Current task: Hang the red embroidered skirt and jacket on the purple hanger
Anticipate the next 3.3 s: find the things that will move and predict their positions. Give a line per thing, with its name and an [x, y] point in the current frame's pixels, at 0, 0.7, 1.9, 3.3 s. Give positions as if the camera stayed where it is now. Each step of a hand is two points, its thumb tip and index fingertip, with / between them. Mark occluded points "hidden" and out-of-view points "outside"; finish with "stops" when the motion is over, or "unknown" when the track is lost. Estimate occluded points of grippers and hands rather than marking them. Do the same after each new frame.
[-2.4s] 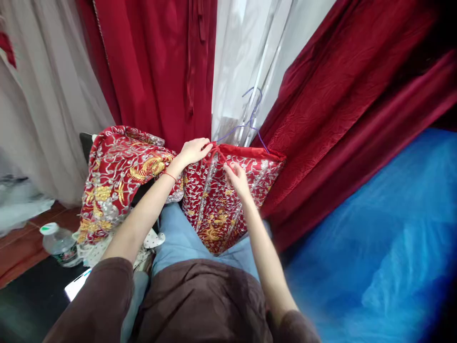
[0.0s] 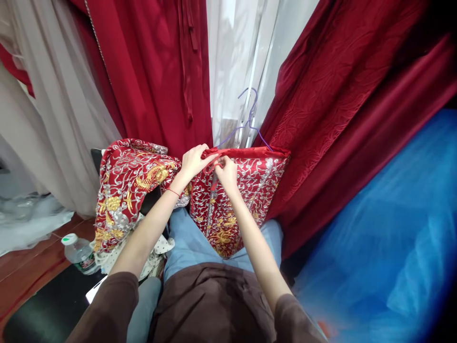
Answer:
red embroidered skirt: [233, 197] [233, 197] [235, 198] [233, 207]
left hand: [215, 153]/[209, 154] [217, 152]/[209, 154] [206, 149]/[206, 153] [198, 176]/[203, 174]
right hand: [216, 163]/[215, 163] [215, 179]/[216, 183] unknown

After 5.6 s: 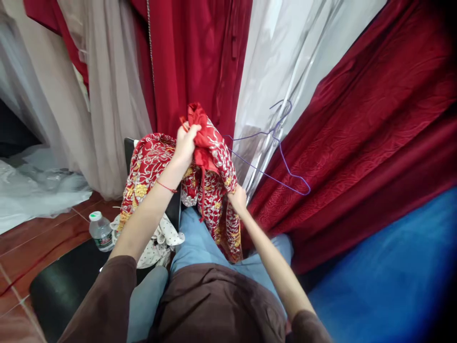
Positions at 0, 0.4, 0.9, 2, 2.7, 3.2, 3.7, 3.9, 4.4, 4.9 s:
red embroidered skirt: [216, 181] [162, 127] [152, 178] [154, 176] [157, 174] [175, 153] [240, 205] [243, 228] [248, 239] [251, 222]
left hand: [201, 123]/[192, 127] [96, 130]/[91, 123] [123, 218]/[126, 216] [149, 200]/[136, 171] [147, 191]/[141, 179] [125, 169]/[84, 147] [224, 168]/[228, 167] [245, 178]/[246, 183] [233, 246]/[220, 243] [228, 184]/[230, 185]
right hand: [228, 189]/[226, 185] [207, 116]/[204, 114] [174, 161]/[158, 149] [169, 156]/[164, 152] [169, 164]/[167, 152] [200, 137]/[198, 126] [264, 193]/[269, 197] [266, 200]/[265, 204] [282, 199]/[280, 205] [280, 207]/[295, 186]

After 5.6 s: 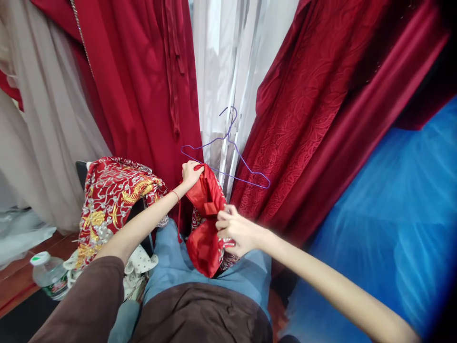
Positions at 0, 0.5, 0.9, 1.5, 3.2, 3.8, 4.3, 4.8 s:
red embroidered skirt: [209, 221] [224, 226] [227, 223] [223, 218] [216, 215] [211, 212] [210, 207] [216, 210]
left hand: [202, 166]/[202, 166] [206, 182]/[206, 183] [204, 179]/[206, 180] [206, 179]/[206, 182] [173, 164]/[171, 163] unknown
right hand: [226, 247]/[229, 242] [266, 218]/[265, 216] [279, 205]/[274, 204] [266, 174]/[268, 176] [235, 170]/[244, 171] [238, 169]/[243, 171] [246, 168]/[248, 169] [250, 162]/[253, 166]

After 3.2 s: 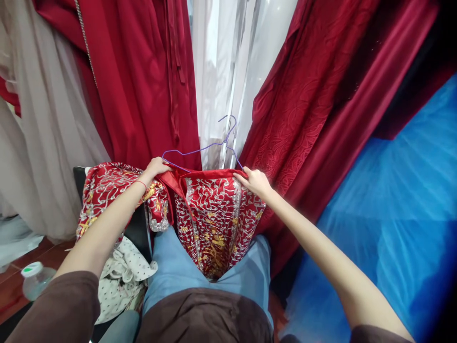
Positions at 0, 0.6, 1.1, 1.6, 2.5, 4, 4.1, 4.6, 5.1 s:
red embroidered skirt: [216, 219] [210, 216] [210, 211] [215, 214] [220, 213] [218, 212] stops
right hand: [234, 175]/[242, 176] [236, 173]/[240, 176] [243, 173]/[245, 174] [247, 167]/[250, 170] [254, 153]/[251, 152] [230, 165]/[229, 165] [228, 165]/[229, 165] [236, 171]/[239, 175] [231, 173]/[231, 173]

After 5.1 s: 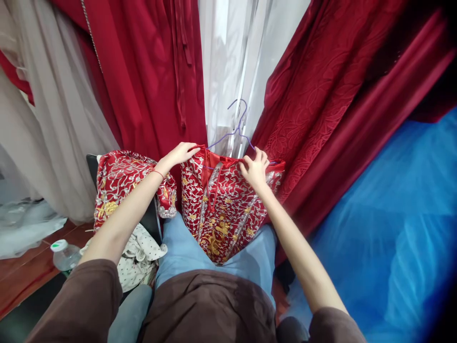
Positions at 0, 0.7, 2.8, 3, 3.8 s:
left hand: [200, 148]/[199, 154] [212, 160]/[207, 163] [206, 156]/[204, 170] [206, 157]/[205, 169] [218, 157]/[213, 159]
right hand: [240, 162]/[240, 161] [217, 183]/[235, 172] [205, 194]/[206, 200] [209, 194]/[211, 199] [212, 193]/[208, 176]

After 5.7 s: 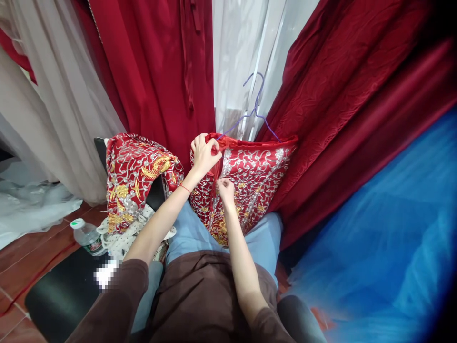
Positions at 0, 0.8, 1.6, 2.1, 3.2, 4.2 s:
left hand: [218, 151]/[217, 149] [211, 188]/[210, 187] [216, 190]/[216, 192] [207, 129]/[199, 133] [205, 128]/[207, 130] [205, 129]/[206, 147]
right hand: [216, 180]/[216, 182] [215, 184]/[214, 183] [220, 156]/[219, 159] [282, 148]/[283, 142] [279, 138]/[281, 133] [216, 154]/[216, 160]

